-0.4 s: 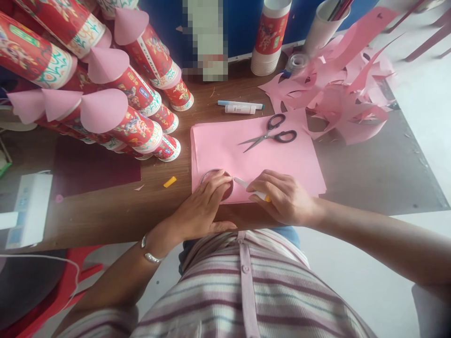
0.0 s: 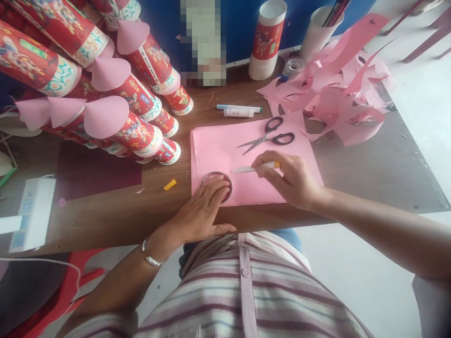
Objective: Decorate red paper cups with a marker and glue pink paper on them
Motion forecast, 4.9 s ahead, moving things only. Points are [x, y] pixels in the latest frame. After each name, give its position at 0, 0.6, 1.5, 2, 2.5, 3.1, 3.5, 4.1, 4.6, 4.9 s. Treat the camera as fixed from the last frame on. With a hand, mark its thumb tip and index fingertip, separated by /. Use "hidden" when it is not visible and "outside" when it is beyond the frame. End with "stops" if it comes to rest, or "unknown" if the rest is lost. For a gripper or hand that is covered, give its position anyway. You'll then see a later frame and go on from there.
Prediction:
white marker with yellow end: [256, 168] [248, 167] [244, 219] [236, 142] [213, 164] [196, 174] [183, 181] [172, 202] [175, 202] [175, 206]
left hand: [236, 230]/[232, 188] [235, 229]/[233, 189] [237, 234]/[233, 187] [238, 231]/[236, 189] [236, 230]/[234, 192] [208, 168]/[215, 166] [174, 180]/[184, 180] [178, 201]/[176, 199] [181, 201]/[178, 200] [181, 206]/[179, 204]
right hand: [253, 164]/[254, 172] [248, 166]/[247, 171] [243, 225]/[240, 227] [228, 187]/[211, 170] [220, 199]/[200, 181] [220, 204]/[199, 182] [223, 201]/[193, 170] [223, 202]/[201, 174] [222, 200]/[205, 178] [220, 203]/[201, 179]

